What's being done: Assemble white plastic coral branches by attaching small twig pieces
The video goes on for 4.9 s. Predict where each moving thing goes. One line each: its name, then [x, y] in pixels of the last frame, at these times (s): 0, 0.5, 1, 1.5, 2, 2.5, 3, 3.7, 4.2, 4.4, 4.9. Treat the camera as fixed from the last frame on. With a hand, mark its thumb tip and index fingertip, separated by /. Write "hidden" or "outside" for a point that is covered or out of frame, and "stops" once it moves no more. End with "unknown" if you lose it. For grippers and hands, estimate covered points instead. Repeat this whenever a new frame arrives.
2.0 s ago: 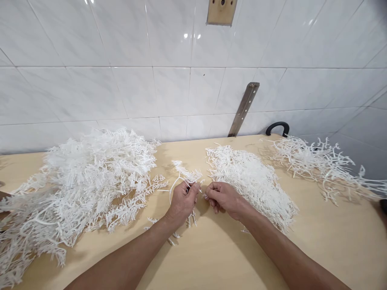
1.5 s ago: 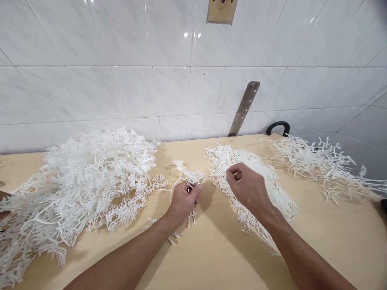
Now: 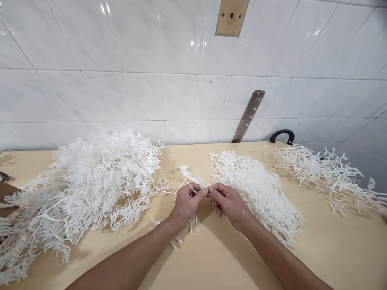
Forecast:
white plastic coral branch: [190, 188] [190, 189] [200, 193] [199, 192] [194, 189] [189, 182] [188, 183] stops
left hand: [209, 188]/[202, 196] [209, 189]/[202, 194] [200, 199]/[211, 188] [219, 201]/[215, 185] [218, 194]/[207, 191] [202, 180]/[199, 191] [202, 180]/[200, 190] [205, 181]/[199, 192] [205, 184]/[199, 195] stops
right hand: [208, 187]/[212, 198] [208, 187]/[211, 197] [213, 184]/[215, 194] [214, 182]/[216, 194] [207, 183]/[208, 193] [208, 188]/[208, 198] [209, 188]/[206, 191] [206, 191]/[206, 199] [206, 190]/[206, 197] [204, 191]/[207, 199] [204, 193]/[208, 202]

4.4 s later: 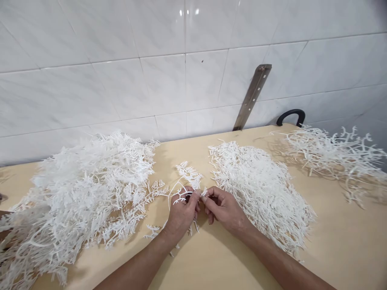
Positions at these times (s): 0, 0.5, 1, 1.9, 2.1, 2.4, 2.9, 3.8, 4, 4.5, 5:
left hand: [201, 189]/[197, 202] [201, 190]/[197, 203] [195, 187]/[192, 199] [199, 190]/[197, 202] [200, 191]/[198, 204] [199, 190]/[195, 201] [196, 187]/[194, 198] [201, 193]/[198, 206] [201, 194]/[197, 205] [200, 198]/[198, 207] [205, 197]/[202, 207]
right hand: [202, 196]/[206, 204] [202, 197]/[207, 207] [199, 207]/[203, 212] [203, 195]/[202, 197] [204, 193]/[204, 199] [202, 193]/[206, 203] [206, 195]/[207, 197] [205, 196]/[204, 200] [206, 198]/[205, 201] [217, 187]/[218, 193] [224, 183]/[221, 182]

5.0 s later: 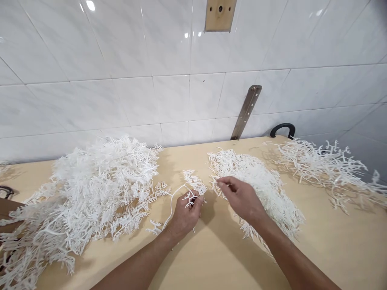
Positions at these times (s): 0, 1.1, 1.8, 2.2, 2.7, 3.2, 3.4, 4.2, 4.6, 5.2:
left hand: [205, 196]/[202, 205] [202, 191]/[199, 198] [199, 188]/[195, 202] [200, 188]/[197, 199] [202, 190]/[199, 199] [203, 191]/[196, 206] [200, 189]/[194, 203] [204, 195]/[202, 195] [203, 197]/[205, 200] [208, 203]/[207, 206]
right hand: [222, 184]/[220, 184] [203, 197]/[209, 206] [201, 202]/[199, 206] [207, 195]/[208, 196] [202, 194]/[205, 202] [201, 195]/[203, 201] [198, 201]/[200, 206] [217, 189]/[213, 187] [208, 196]/[205, 199] [223, 184]/[222, 188]

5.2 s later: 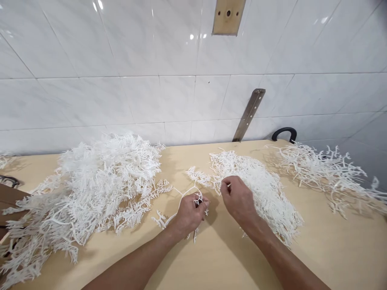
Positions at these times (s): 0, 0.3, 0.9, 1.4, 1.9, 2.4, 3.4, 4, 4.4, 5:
white plastic coral branch: [193, 193] [194, 193] [190, 200] [191, 200] [189, 207] [182, 218] [177, 224] [194, 218] [195, 214] [197, 208]
left hand: [209, 201]/[208, 204] [208, 202]/[208, 205] [190, 206]/[185, 215] [181, 194]/[182, 195] [184, 204]/[181, 209] [178, 219]/[175, 226] [176, 213]/[176, 214] [183, 208]/[186, 215] [184, 206]/[186, 211] [189, 207]/[188, 217]
right hand: [224, 183]/[223, 187] [230, 179]/[230, 180] [205, 206]/[194, 202] [208, 198]/[202, 199] [207, 202]/[199, 204] [199, 213]/[191, 214] [191, 239]/[182, 242] [204, 200]/[205, 206] [202, 211]/[208, 214] [203, 197]/[204, 200]

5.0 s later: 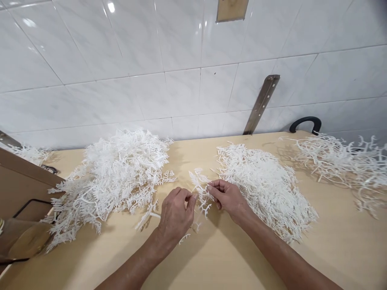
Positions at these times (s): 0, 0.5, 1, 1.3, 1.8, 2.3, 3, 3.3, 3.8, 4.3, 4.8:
white plastic coral branch: [201, 197] [201, 191] [200, 192] [198, 193] [196, 194] [200, 191] [201, 191] [201, 191] [198, 190] [196, 187] [199, 189]
left hand: [193, 195]/[192, 204] [212, 211]/[213, 216] [192, 202]/[198, 207] [209, 208]/[211, 199] [206, 198]/[202, 195] [203, 194]/[201, 195] [203, 196]/[202, 200] [203, 192]/[201, 199] [201, 192]/[197, 201] [202, 188]/[197, 196] [203, 192]/[198, 200]
right hand: [206, 187]/[208, 190] [208, 185]/[209, 188] [206, 187]/[208, 192] [206, 188]/[206, 191] [204, 191]/[205, 193] [208, 192]/[207, 197] [209, 194]/[210, 199] [209, 192]/[210, 199] [205, 195]/[207, 199] [214, 186]/[215, 189] [234, 175]/[232, 173]

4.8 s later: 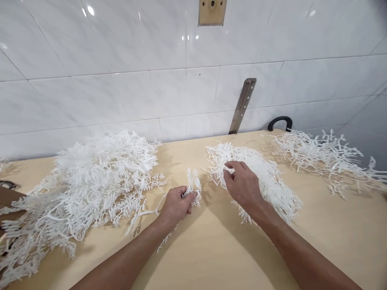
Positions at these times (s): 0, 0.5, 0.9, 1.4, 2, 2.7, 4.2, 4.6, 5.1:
small white plastic twig: hidden hidden hidden hidden hidden hidden hidden [214, 178] [200, 195]
right hand: [226, 172]/[223, 170] [200, 193]/[202, 200] [199, 195]/[201, 200] [200, 195]/[201, 199] [199, 196]/[200, 199] [225, 174]/[226, 171] [198, 200]/[203, 204] [216, 178]/[219, 179] [198, 197]/[204, 205]

